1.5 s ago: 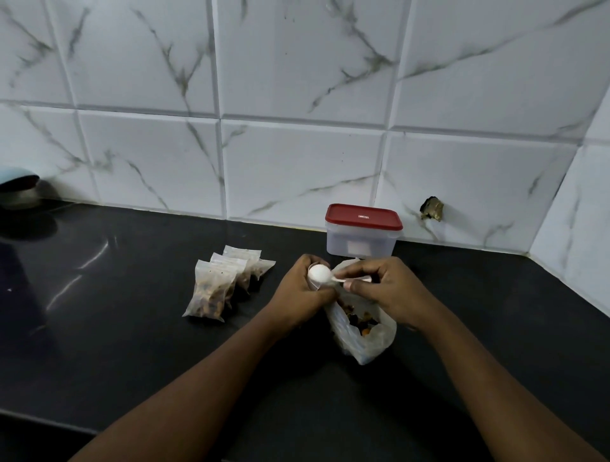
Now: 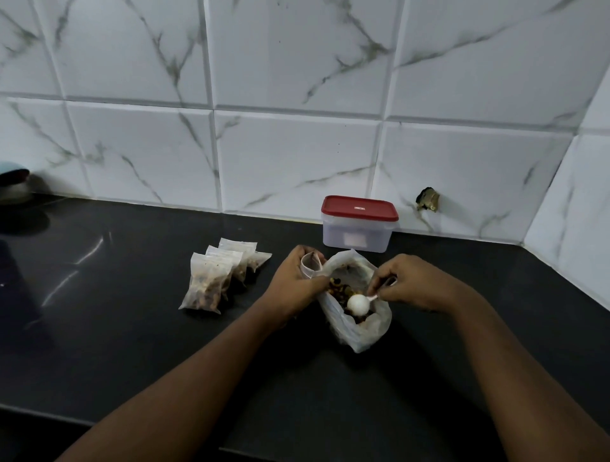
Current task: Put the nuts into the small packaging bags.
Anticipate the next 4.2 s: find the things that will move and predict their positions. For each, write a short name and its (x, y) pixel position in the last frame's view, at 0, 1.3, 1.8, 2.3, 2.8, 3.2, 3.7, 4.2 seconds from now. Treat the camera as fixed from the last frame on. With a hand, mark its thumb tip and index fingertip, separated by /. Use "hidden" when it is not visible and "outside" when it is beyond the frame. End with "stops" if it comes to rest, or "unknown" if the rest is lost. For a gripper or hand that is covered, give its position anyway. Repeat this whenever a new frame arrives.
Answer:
small white plastic spoon: (364, 302) (352, 284) (339, 254) (351, 260) (362, 283) (365, 285) (357, 278) (349, 286)
right hand: (378, 295)/(366, 296) (367, 278)/(361, 281) (360, 256)/(350, 253) (368, 262)/(359, 256) (374, 281)/(364, 280) (380, 281)/(371, 282) (366, 278)/(356, 278) (363, 280)/(358, 284)

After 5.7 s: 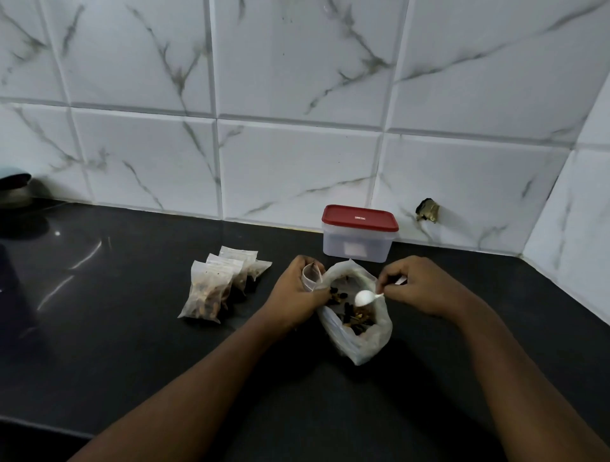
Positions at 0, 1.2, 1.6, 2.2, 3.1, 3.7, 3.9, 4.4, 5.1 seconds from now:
small white plastic spoon: (371, 296) (346, 301) (347, 311) (352, 297) (357, 316) (361, 299) (367, 312) (374, 299) (372, 300)
right hand: (384, 290)/(378, 295) (355, 293)/(348, 298) (362, 305)/(350, 307) (368, 293)/(360, 295) (376, 310)/(363, 314) (376, 294)/(364, 298) (382, 306)/(372, 308) (382, 291)/(379, 295) (378, 295)/(374, 300)

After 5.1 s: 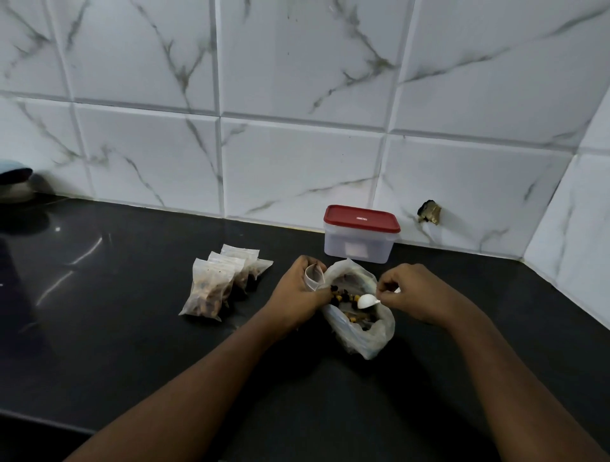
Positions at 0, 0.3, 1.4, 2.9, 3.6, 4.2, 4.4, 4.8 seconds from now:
small white plastic spoon: (373, 301) (365, 285) (356, 286) (355, 297) (359, 292) (345, 295) (361, 292) (349, 300)
right hand: (379, 296)/(375, 301) (374, 282)/(366, 286) (369, 281)/(363, 283) (364, 295)/(356, 296) (371, 292)/(360, 292) (364, 300)/(347, 297) (374, 292)/(363, 293) (360, 297)/(350, 300)

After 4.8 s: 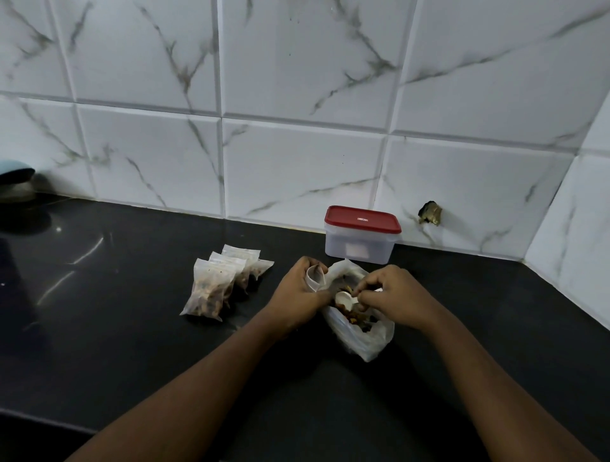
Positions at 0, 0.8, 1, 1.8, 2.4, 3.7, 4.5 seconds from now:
small white plastic spoon: (350, 300) (353, 298) (356, 276) (352, 322) (355, 296) (361, 297) (360, 280)
right hand: (361, 297)/(351, 300) (367, 295)/(358, 298) (371, 278)/(360, 276) (370, 315)/(354, 316) (371, 291)/(357, 290) (371, 293)/(361, 295) (376, 280)/(366, 281)

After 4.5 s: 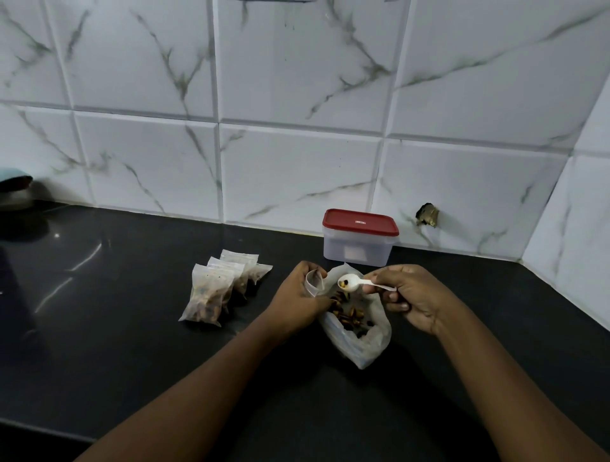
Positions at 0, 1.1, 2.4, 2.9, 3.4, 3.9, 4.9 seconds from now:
small white plastic spoon: (358, 283) (370, 299) (353, 298) (331, 277) (364, 283) (356, 299) (352, 293)
right hand: (374, 283)/(364, 284) (383, 293)/(376, 299) (365, 294)/(360, 298) (349, 280)/(339, 275) (373, 283)/(364, 282) (366, 296)/(358, 301) (365, 292)/(358, 294)

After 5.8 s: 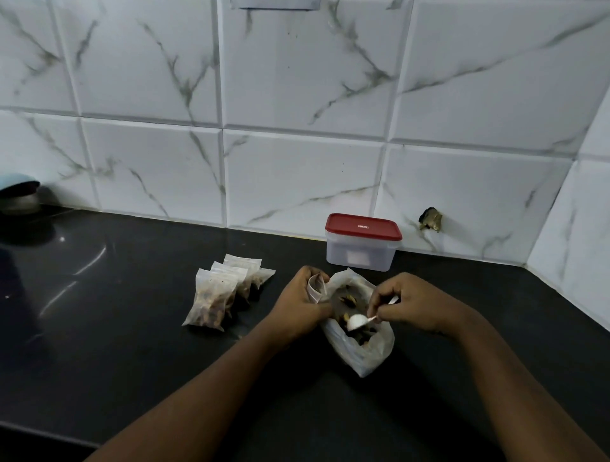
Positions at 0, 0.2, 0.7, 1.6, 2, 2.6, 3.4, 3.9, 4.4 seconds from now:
small white plastic spoon: (364, 320) (361, 295) (357, 302) (341, 300) (367, 297) (356, 308) (368, 304) (348, 307) (356, 283)
right hand: (377, 312)/(368, 318) (373, 295)/(364, 296) (369, 300)/(358, 295) (358, 303)/(340, 300) (377, 295)/(367, 297) (369, 305)/(355, 307) (374, 297)/(368, 303) (359, 302)/(354, 308) (370, 284)/(361, 282)

